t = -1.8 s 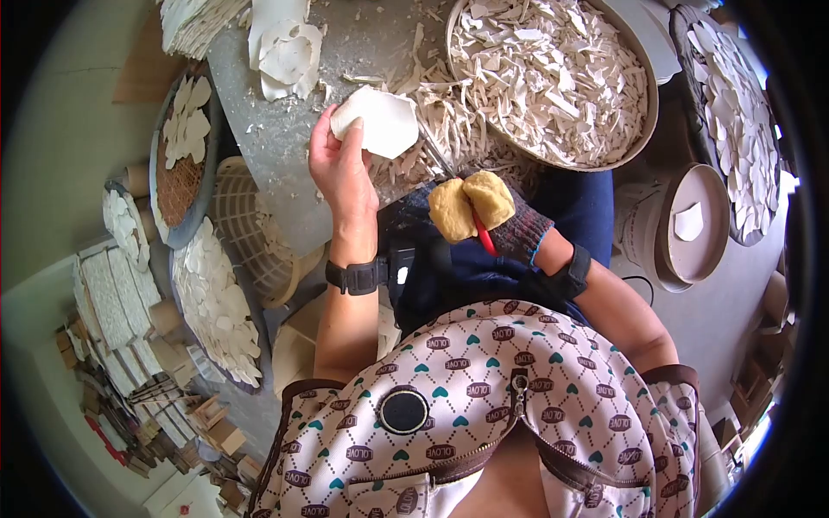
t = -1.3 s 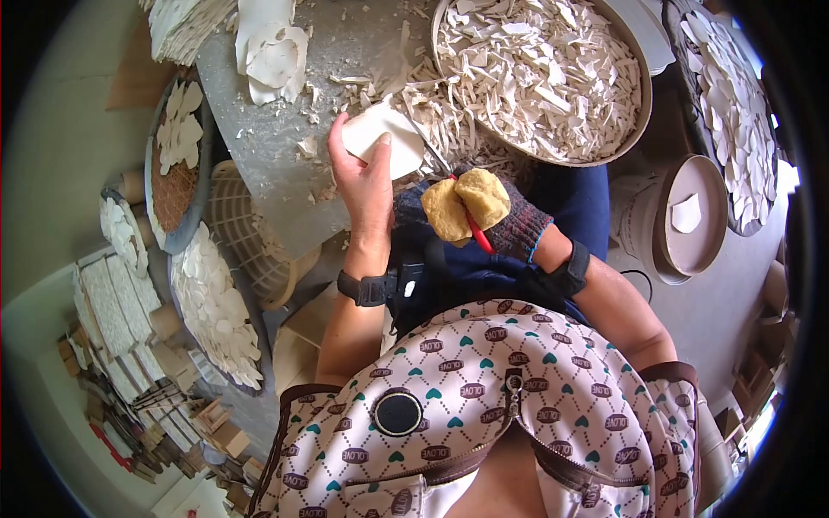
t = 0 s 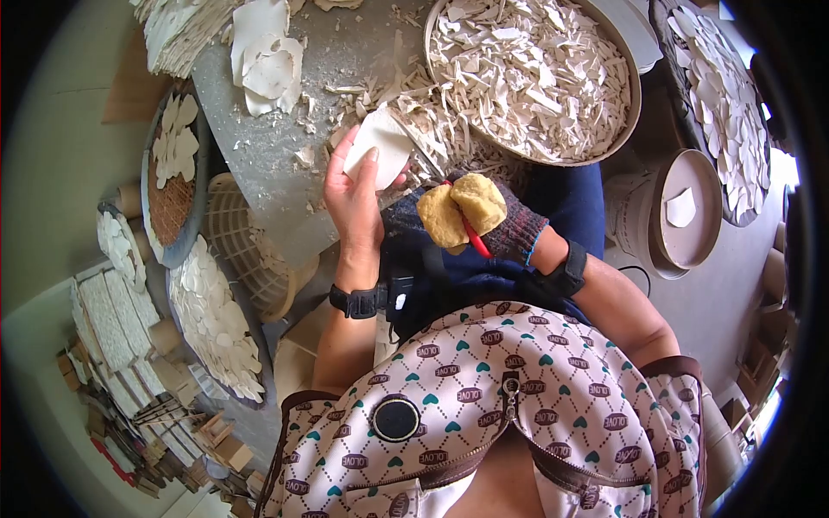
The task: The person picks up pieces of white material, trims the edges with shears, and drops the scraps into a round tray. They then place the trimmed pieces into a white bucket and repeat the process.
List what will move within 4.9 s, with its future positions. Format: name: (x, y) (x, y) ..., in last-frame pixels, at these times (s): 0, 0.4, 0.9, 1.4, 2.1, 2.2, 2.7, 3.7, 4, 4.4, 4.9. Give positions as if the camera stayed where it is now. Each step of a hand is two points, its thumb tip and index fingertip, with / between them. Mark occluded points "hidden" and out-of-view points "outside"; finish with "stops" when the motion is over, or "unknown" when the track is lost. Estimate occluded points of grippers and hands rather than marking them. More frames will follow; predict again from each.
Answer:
shears with padded red handles: (448, 188) (451, 186) (466, 213) (459, 213) (419, 208) (415, 199) (454, 183) (451, 200) (454, 189) (454, 186) (462, 184)
small angular white piece: (378, 149) (389, 156) (390, 165) hidden hidden hidden hidden hidden hidden hidden hidden
small rounded white piece: (272, 70) (272, 70) (272, 70) (272, 70) (254, 147) (272, 159) (367, 168) (365, 143) (384, 151) (382, 150) (388, 163)
left hand: (374, 155)/(359, 129) (384, 157)/(374, 130) (402, 152)/(425, 106) (334, 55)/(314, 43) (243, 159)/(249, 140) (272, 172)/(271, 151) (370, 186)/(354, 160) (378, 154)/(339, 130) (393, 162)/(355, 135) (394, 164)/(354, 130) (396, 177)/(366, 126)
right hand: (447, 233)/(433, 209) (442, 212)/(428, 207) (459, 224)/(453, 234) (465, 241)/(457, 228) (438, 214)/(423, 231) (435, 200)/(418, 223) (438, 218)/(430, 200) (448, 234)/(438, 218) (444, 242)/(437, 206) (445, 230)/(438, 202) (447, 237)/(438, 206)

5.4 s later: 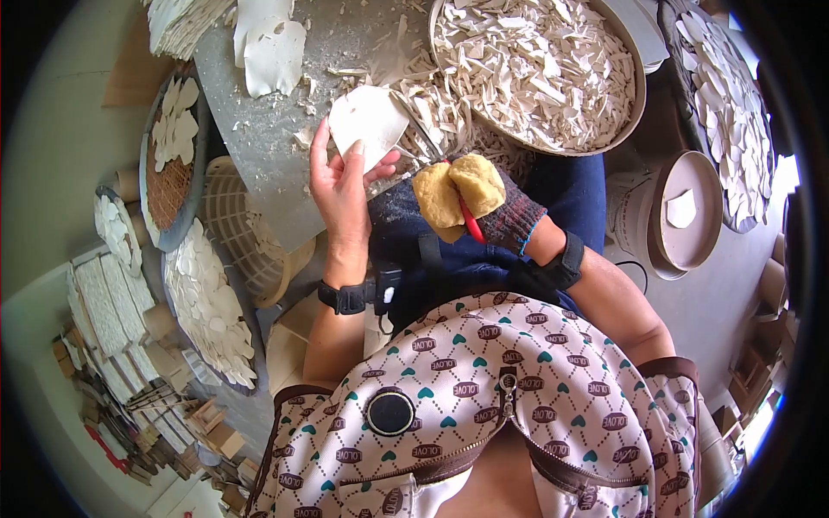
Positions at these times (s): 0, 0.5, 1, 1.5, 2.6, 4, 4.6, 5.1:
shears with padded red handles: (448, 168) (452, 174) (453, 167) (451, 166) (430, 193) (502, 165) (449, 177) (440, 182)
small rounded white piece: (367, 126) (381, 136) (385, 138) (383, 144) hidden hidden hidden hidden
large ragged white piece: (273, 58) (273, 58) (273, 58) (273, 58) (273, 58) (400, 144) (337, 156) (334, 166)
left hand: (360, 144)/(334, 117) (365, 150)/(352, 117) (361, 147)/(356, 120) (357, 138)/(354, 117) (207, 190)/(191, 179) (371, 182)/(348, 139) (306, 181)/(282, 148) (303, 182)/(285, 147)
right hand: (438, 219)/(427, 188) (442, 221)/(437, 193) (445, 194)/(433, 183) (443, 205)/(432, 184) (434, 232)/(428, 209) (486, 191)/(480, 178) (441, 225)/(430, 199) (433, 222)/(423, 205)

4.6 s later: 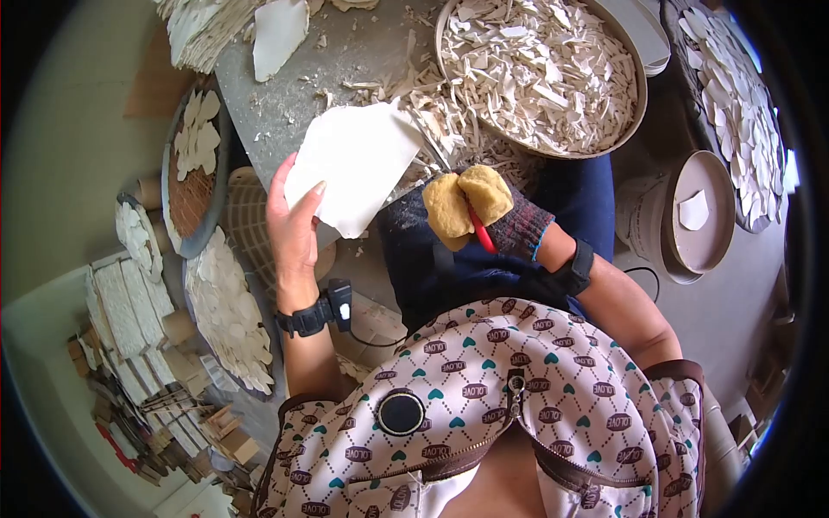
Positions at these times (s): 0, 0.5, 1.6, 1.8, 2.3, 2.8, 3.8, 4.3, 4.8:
shears with padded red handles: (456, 181) (449, 187) (529, 171) (533, 167) (532, 172) (538, 172) (530, 167) (529, 170) (542, 172)
large ragged white piece: (352, 164) (352, 173) (453, 87) (466, 91) (462, 114) (460, 107) (456, 121) (469, 135) (470, 138)
left hand: (323, 186)/(301, 156) (320, 188)/(304, 156) (481, 115)/(465, 94) (494, 123)/(480, 101) (486, 152)/(473, 129) (468, 152)/(439, 113) (460, 160)/(428, 107) (465, 173)/(442, 121) (463, 177)/(445, 117)
right hand: (449, 227)/(438, 203) (442, 225)/(433, 209) (512, 215)/(509, 187) (516, 208)/(515, 180) (513, 212)/(513, 187) (512, 209)/(512, 179) (508, 211)/(510, 187) (509, 208)/(509, 185) (519, 207)/(521, 184)

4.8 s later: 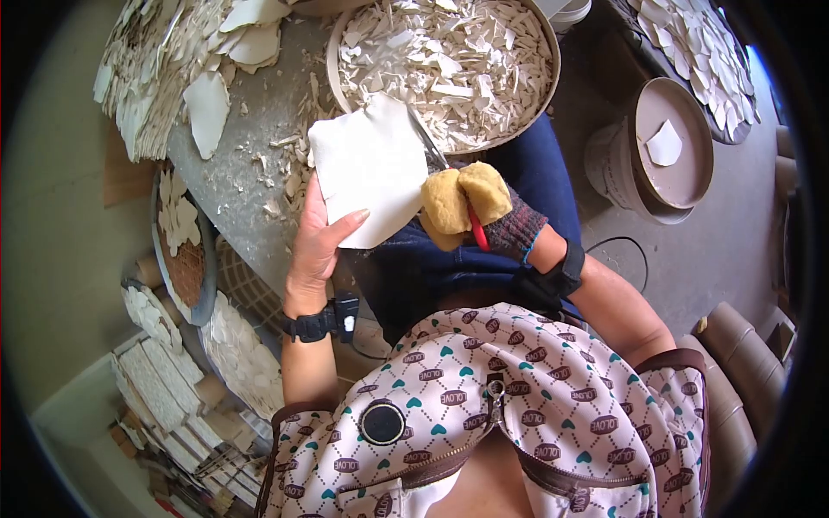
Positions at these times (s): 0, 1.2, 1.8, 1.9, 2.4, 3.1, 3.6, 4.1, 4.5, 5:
shears with padded red handles: (453, 176) (468, 176) (437, 193) (435, 191) (424, 204) (410, 201) (444, 163) (433, 184) (444, 183) (453, 179)
large ragged white piece: (369, 171) (374, 157) (232, 190) (140, 211) hidden hidden hidden hidden hidden hidden
large fan-shaped white piece: (206, 111) (206, 111) (206, 111) (206, 111) (204, 104) (202, 175) (341, 188) (305, 147) (305, 133) (342, 136)
left hand: (368, 213)/(344, 159) (340, 176)/(309, 138) (202, 221)/(201, 199) (160, 232)/(157, 224) (226, 119)/(200, 131) (211, 224)/(205, 207) (341, 258)/(316, 225) (316, 171)/(314, 157) (322, 157)/(322, 144) (349, 159)/(342, 144)
right hand: (439, 219)/(435, 196) (461, 200)/(452, 193) (440, 215)/(433, 202) (437, 215)/(431, 202) (427, 226)/(426, 216) (416, 215)/(408, 221) (437, 206)/(420, 195) (436, 204)/(423, 191) (431, 209)/(426, 204) (442, 209)/(434, 188)

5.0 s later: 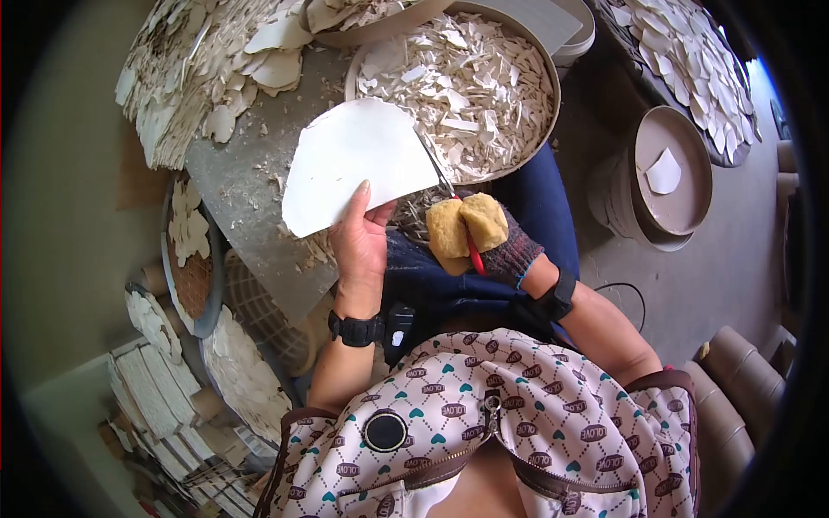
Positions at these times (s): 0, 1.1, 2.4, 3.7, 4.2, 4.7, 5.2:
shears with padded red handles: (457, 207) (467, 203) (464, 209) (468, 201) (465, 205) (478, 188) (469, 188)
large fan-shaped white piece: (358, 163) (374, 186) (373, 180) (375, 185) (367, 201) (387, 173) (384, 184)
left hand: (364, 185)/(357, 170) (372, 220)/(366, 195) (357, 188)/(316, 161) (362, 188)/(338, 135) (359, 202)/(341, 138) (363, 223)/(365, 184) (381, 222)/(360, 193)
right hand: (447, 234)/(440, 215) (453, 237)/(447, 219) (454, 240)/(448, 230) (463, 235)/(458, 222) (462, 232)/(452, 229) (470, 208)/(461, 206) (449, 241)/(443, 210)

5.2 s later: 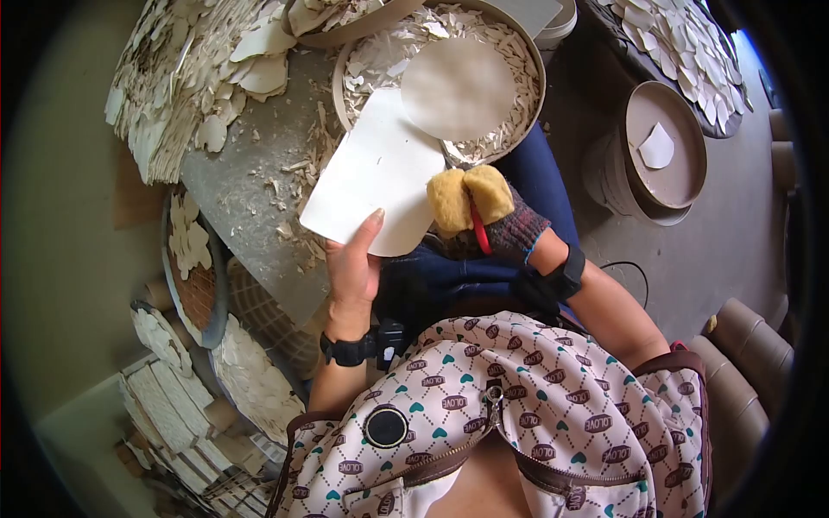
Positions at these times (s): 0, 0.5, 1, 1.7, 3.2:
shears with padded red handles: (461, 175) (456, 184) (458, 181) (463, 197) (517, 154)
large fan-shaped white piece: (377, 177) (378, 189) (366, 197) (332, 177) (488, 226)
left hand: (377, 215)/(354, 188) (374, 229)/(355, 199) (360, 233)/(346, 199) (298, 198)/(269, 176) (305, 218)/(301, 189)
right hand: (446, 228)/(437, 198) (444, 232)/(438, 206) (452, 214)/(445, 202) (460, 231)/(458, 220) (538, 149)/(513, 148)

